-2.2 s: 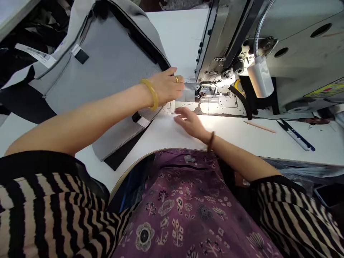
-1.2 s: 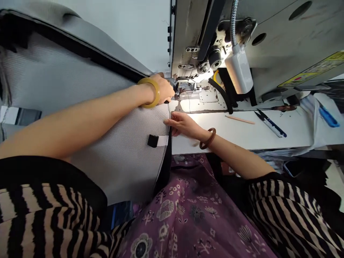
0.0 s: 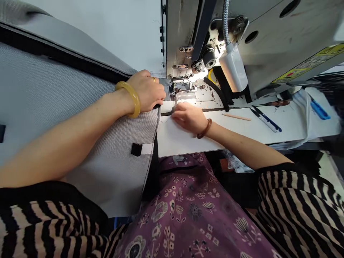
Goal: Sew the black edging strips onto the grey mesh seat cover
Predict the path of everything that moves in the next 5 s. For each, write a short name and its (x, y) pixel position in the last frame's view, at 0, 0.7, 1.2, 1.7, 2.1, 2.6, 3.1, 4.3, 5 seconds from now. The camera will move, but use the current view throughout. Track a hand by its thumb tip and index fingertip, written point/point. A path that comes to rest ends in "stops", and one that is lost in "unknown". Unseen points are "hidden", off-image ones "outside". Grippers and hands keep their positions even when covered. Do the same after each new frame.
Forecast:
grey mesh seat cover with black edging: (70, 104) (69, 102) (81, 105) (77, 101) (72, 106) (68, 112) (63, 105) (104, 99) (109, 93)
left hand: (162, 100)/(155, 103) (164, 98)/(158, 103) (168, 102)/(162, 107) (165, 102)/(164, 102) (164, 114)/(163, 112) (156, 102)/(152, 105) (146, 93)/(147, 94) (161, 93)/(167, 95) unknown
right hand: (177, 115)/(174, 115) (169, 111)/(167, 114) (166, 121)/(163, 127) (167, 123)/(164, 128) (165, 136)/(167, 138) (166, 120)/(154, 118) (157, 117)/(144, 110) (180, 107)/(170, 105) (183, 106)/(175, 105)

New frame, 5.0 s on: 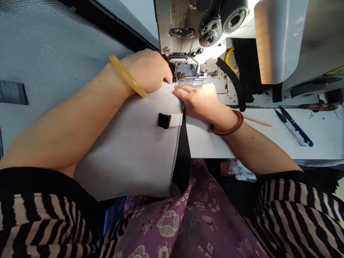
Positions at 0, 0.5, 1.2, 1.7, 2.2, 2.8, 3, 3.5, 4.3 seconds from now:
grey mesh seat cover with black edging: (86, 72) (96, 77) (95, 80) (93, 79) (95, 80) (91, 81) (94, 84) (92, 77) (76, 83)
right hand: (184, 97)/(175, 95) (182, 99)/(174, 99) (183, 100)/(174, 100) (183, 100)/(175, 102) (182, 100)/(175, 102) (181, 100)/(175, 101) (182, 100)/(176, 101) (183, 96)/(176, 95) (182, 106)/(172, 102)

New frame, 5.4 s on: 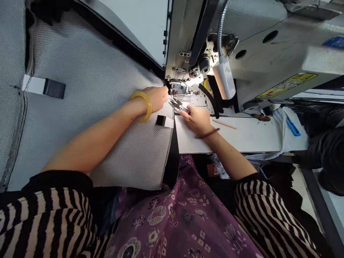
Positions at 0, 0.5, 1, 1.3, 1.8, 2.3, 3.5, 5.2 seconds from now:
grey mesh seat cover with black edging: (99, 93) (100, 92) (100, 95) (99, 91) (103, 92) (111, 92) (100, 91) (104, 93)
blue-handled thread snips: (181, 107) (175, 99) (250, 121) (249, 128) stops
left hand: (163, 97)/(162, 102) (162, 88)/(162, 94) (150, 117)/(150, 120) (167, 108)/(164, 112) (165, 107)/(164, 101) (164, 105)/(163, 99) (165, 108)/(166, 112) (167, 114)/(167, 117)
right hand: (178, 110)/(185, 115) (171, 99)/(178, 104) (241, 123)/(245, 126) (227, 127)/(229, 121) (173, 118)/(170, 120) (172, 115)/(165, 114) (174, 112)/(170, 113) (172, 138)/(166, 139)

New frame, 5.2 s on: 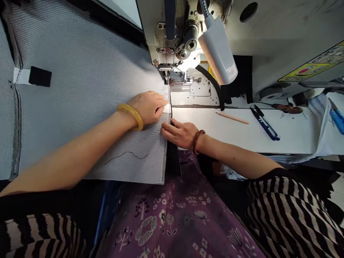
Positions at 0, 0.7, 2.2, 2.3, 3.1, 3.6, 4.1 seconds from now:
grey mesh seat cover with black edging: (91, 86) (99, 83) (95, 72) (94, 68) (95, 64) (93, 61) (96, 62)
left hand: (162, 106)/(164, 109) (163, 107)/(165, 108) (162, 97)/(163, 99) (163, 98)/(164, 98) (164, 97)/(165, 98) (165, 92)/(165, 94) (160, 97)/(165, 94)
right hand: (167, 132)/(163, 133) (169, 137)/(163, 133) (171, 120)/(162, 118) (169, 122)/(163, 122) (167, 116)/(164, 119) (166, 116)/(163, 115) (168, 117)/(162, 118)

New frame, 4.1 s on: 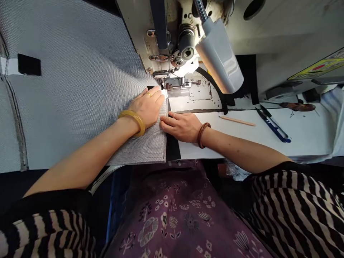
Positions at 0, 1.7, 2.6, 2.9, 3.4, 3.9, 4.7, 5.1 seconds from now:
grey mesh seat cover with black edging: (86, 75) (86, 86) (94, 79) (92, 81) (88, 80) stops
left hand: (158, 104)/(163, 100) (164, 144)/(163, 133) (161, 118)/(161, 112) (164, 107)/(167, 95) (166, 107)/(168, 98) (166, 100)/(167, 97) (157, 108)/(165, 100) (160, 106)/(164, 107)
right hand: (168, 124)/(162, 125) (183, 137)/(179, 129) (168, 122)/(169, 126) (168, 125)/(168, 127) (169, 128)/(170, 128) (167, 127)/(168, 125) (168, 145)/(161, 134) (172, 135)/(164, 135)

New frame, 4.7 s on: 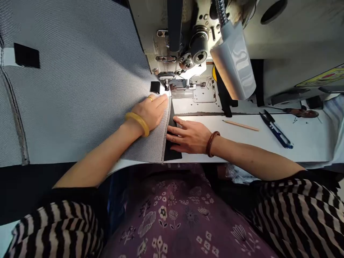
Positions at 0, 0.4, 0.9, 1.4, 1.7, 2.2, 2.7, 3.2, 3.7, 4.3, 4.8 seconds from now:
grey mesh seat cover with black edging: (89, 72) (88, 74) (84, 70) (82, 68) (82, 68) (83, 66) (90, 68) (83, 63) (89, 62) (92, 69) (84, 66)
left hand: (160, 108)/(168, 101) (163, 107)/(167, 107) (163, 104)/(167, 105) (166, 103)/(167, 99) (161, 155)/(164, 118) (163, 136)/(173, 127) (167, 113)/(168, 107) (168, 107)/(168, 106) (167, 140)/(168, 119) (166, 142)/(170, 130) (160, 140)/(169, 135)
right hand: (170, 147)/(163, 135) (174, 136)/(165, 136) (174, 133)/(169, 133) (170, 132)/(171, 131) (170, 146)/(167, 130) (168, 154)/(163, 133) (168, 155)/(171, 141) (167, 148)/(170, 134) (171, 146)/(173, 138) (172, 146)/(172, 144) (173, 153)/(174, 146)

